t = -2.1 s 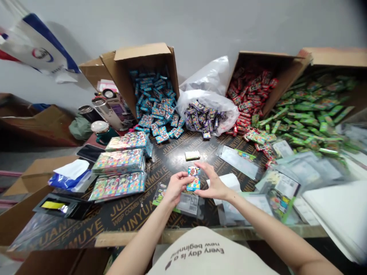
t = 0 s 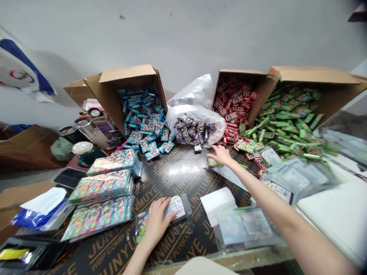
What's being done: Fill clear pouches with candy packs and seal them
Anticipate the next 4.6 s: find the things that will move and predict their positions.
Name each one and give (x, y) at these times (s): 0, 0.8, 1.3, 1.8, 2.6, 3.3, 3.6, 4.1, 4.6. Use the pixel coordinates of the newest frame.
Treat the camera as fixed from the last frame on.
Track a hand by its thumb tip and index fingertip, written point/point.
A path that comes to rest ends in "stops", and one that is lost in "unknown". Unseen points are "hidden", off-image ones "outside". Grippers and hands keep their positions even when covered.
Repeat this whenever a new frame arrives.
clear pouch with printed card: (163, 216) (163, 219) (166, 221) (172, 215) (170, 216) (168, 222) (168, 222) (168, 222) (171, 221)
purple candy pack: hidden (186, 190) (197, 197) (196, 206) hidden hidden hidden hidden hidden
red candy pack: hidden hidden hidden hidden (241, 144) (187, 180) (178, 189) (184, 209) (194, 212)
green candy pack: hidden hidden hidden hidden hidden (195, 183) (205, 172) stops
left hand: (173, 212)/(171, 199) (183, 192)/(182, 186) (188, 226)/(181, 193) (181, 224)/(179, 191) (177, 221)/(178, 197) (188, 184)/(184, 175) (178, 197)/(175, 189) (186, 206)/(180, 189) (176, 233)/(174, 195)
right hand: (208, 154)/(210, 150) (195, 202)/(188, 181) (200, 208)/(195, 182) (200, 226)/(194, 190) (239, 151)/(243, 137) (193, 190)/(189, 169) (191, 191)/(189, 166) (192, 225)/(185, 194) (198, 231)/(190, 197)

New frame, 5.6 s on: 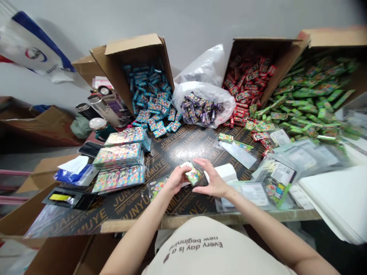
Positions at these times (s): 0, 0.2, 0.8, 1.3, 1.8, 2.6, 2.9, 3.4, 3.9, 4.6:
clear pouch with printed card: (166, 188) (166, 188) (171, 180) (176, 178) (173, 176) (197, 185) (198, 189) (203, 190) (207, 191) (196, 188)
green candy pack: (193, 175) (193, 182) (195, 171) (198, 168) (198, 166) (192, 161) hidden hidden hidden hidden
white sticker sheet: (226, 175) (226, 175) (226, 175) (226, 175) (226, 175) (226, 175) (226, 175) (226, 175) (226, 175) (218, 162)
left hand: (193, 168)/(196, 168) (191, 173)/(194, 170) (178, 191)/(177, 163) (184, 188)/(179, 159) (179, 188)/(175, 158) (186, 169)/(191, 167) (189, 165)/(191, 163) (197, 168)/(195, 165) (202, 174)/(200, 175) (196, 159)/(200, 159)
right hand: (194, 190)/(193, 162) (198, 190)/(192, 165) (199, 183)/(195, 159) (204, 180)/(199, 151) (202, 180)/(199, 150) (199, 156)/(198, 154) (205, 162)/(206, 155) (207, 164)/(204, 165) (211, 168)/(205, 172) (229, 161)/(227, 150)

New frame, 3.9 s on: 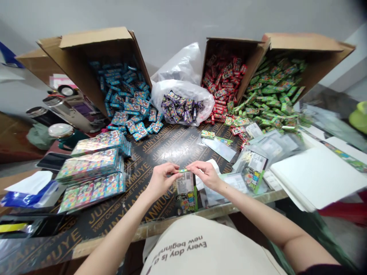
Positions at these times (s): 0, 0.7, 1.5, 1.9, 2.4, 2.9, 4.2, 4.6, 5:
clear pouch with printed card: (186, 192) (175, 191) (175, 191) (175, 191) (175, 191) (175, 191) (171, 186) (172, 191) (172, 193)
white sticker sheet: (208, 172) (199, 160) (194, 167) (194, 178) (196, 177) (202, 172) (201, 177) stops
left hand: (184, 175)/(182, 176) (178, 160)/(183, 159) (187, 166)/(185, 163) (188, 170)/(185, 171) (188, 170)/(185, 170) (192, 163)/(188, 164) (165, 178)/(159, 172) (173, 171)/(176, 168) (176, 173)/(177, 171)
right hand: (192, 168)/(187, 172) (210, 157)/(208, 148) (205, 163)/(204, 160) (204, 167)/(203, 167) (206, 158)/(205, 151) (217, 154)/(221, 140) (217, 158)/(223, 145) (178, 160)/(175, 140) (176, 167)/(175, 144)

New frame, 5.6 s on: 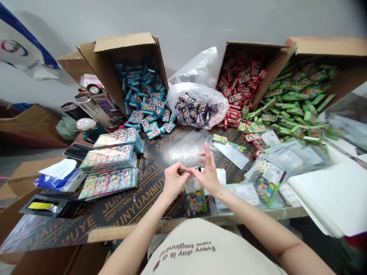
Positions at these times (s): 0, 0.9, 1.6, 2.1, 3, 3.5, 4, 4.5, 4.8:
clear pouch with printed card: (194, 195) (191, 185) (192, 198) (192, 199) (108, 185) (103, 183) stops
clear pouch with printed card: (232, 155) (232, 155) (232, 155) (232, 155) (226, 151) (219, 141) (199, 159) (164, 177) (179, 200)
left hand: (191, 173)/(186, 174) (174, 183)/(167, 171) (189, 180)/(192, 181) (188, 181)/(187, 180) (122, 200)/(125, 187) (146, 178)/(142, 166) (174, 164)/(182, 153) (183, 192)/(159, 151) (179, 177)/(194, 178)
right hand: (193, 168)/(207, 145) (197, 171)/(200, 146) (200, 175)/(197, 165) (189, 174)/(192, 176) (223, 156)/(228, 146) (228, 150)/(224, 145) (209, 158)/(212, 152) (180, 190)/(183, 201) (193, 173)/(193, 161)

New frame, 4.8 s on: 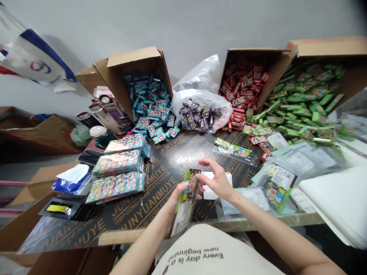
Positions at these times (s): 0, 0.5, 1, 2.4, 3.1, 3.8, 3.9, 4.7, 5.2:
clear pouch with printed card: (186, 202) (190, 199) (192, 186) (202, 198) (204, 200) (174, 183) (172, 183) (172, 180) (170, 183)
blue candy pack: hidden hidden hidden hidden hidden hidden hidden (180, 157) (199, 162)
left hand: (185, 180)/(199, 181) (196, 189)/(203, 185) (192, 178)/(196, 176) (195, 182)/(195, 178) (194, 188)/(199, 184) (156, 186)/(150, 178) (164, 189)/(157, 178) (180, 155)/(181, 160) (182, 193)/(183, 167)
right hand: (198, 177)/(199, 164) (202, 186)/(200, 183) (201, 167)/(198, 158) (206, 175)/(203, 172) (210, 186)/(205, 182) (193, 158)/(193, 149) (183, 153)/(184, 139) (186, 155)/(183, 152) (202, 173)/(199, 154)

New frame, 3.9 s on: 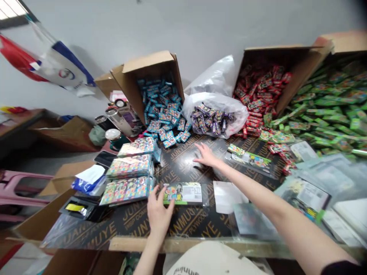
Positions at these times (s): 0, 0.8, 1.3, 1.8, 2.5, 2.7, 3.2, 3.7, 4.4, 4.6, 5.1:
clear pouch with printed card: (183, 193) (183, 190) (181, 193) (184, 186) (186, 179) (186, 185) (183, 185) (181, 187) stops
blue candy pack: hidden (192, 165) (213, 172) (211, 178) hidden hidden hidden hidden hidden hidden hidden
purple candy pack: hidden hidden hidden hidden hidden hidden (209, 152) (212, 155) (201, 173) (200, 181) (203, 174)
left hand: (174, 197)/(168, 185) (192, 163)/(193, 168) (193, 203)/(195, 175) (196, 194)/(191, 165) (196, 188)/(193, 162) (196, 192)/(197, 168) (195, 193)/(194, 170) (193, 195)/(194, 172) (195, 168)/(197, 170) (202, 182)/(204, 180) (199, 174)/(200, 175)
right hand: (194, 160)/(195, 145) (199, 163)/(194, 159) (215, 184)/(212, 163) (215, 190)/(208, 167) (213, 145)/(218, 132) (212, 130)/(222, 117) (210, 163)/(210, 147) (214, 158)/(213, 152) (207, 186)/(205, 156) (208, 168)/(205, 154) (206, 186)/(204, 160)

